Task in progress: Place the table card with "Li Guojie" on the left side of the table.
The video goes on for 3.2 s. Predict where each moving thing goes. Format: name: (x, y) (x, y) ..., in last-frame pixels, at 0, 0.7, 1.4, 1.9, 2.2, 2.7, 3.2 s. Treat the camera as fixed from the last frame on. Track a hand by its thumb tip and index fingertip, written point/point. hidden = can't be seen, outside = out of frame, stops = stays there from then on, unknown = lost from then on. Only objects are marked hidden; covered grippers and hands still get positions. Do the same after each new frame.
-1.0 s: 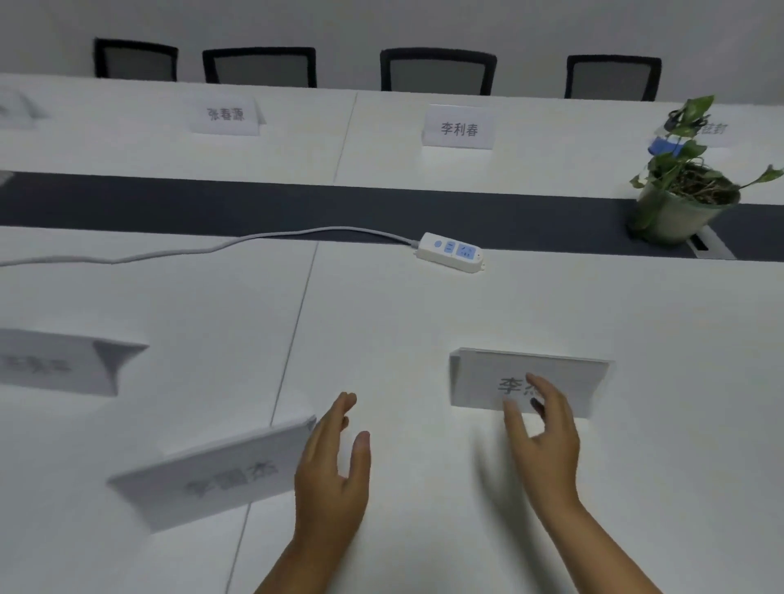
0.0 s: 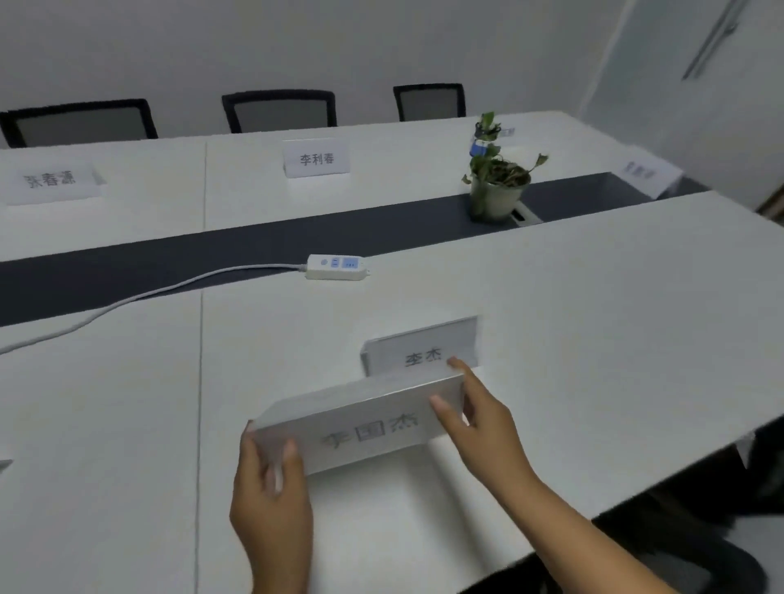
table card printed 李国杰 (Li Guojie): (361, 425) outside outside (765, 303) (734, 287) (703, 275) (701, 274)
left hand: (300, 441)/(278, 416) outside outside (744, 308)/(723, 304) (713, 289)/(700, 285) (680, 278)/(674, 268) (680, 277)/(668, 268)
right hand: (437, 394)/(450, 349) outside outside outside/(771, 267) (755, 266)/(741, 255) (724, 260)/(713, 251) (722, 257)/(711, 247)

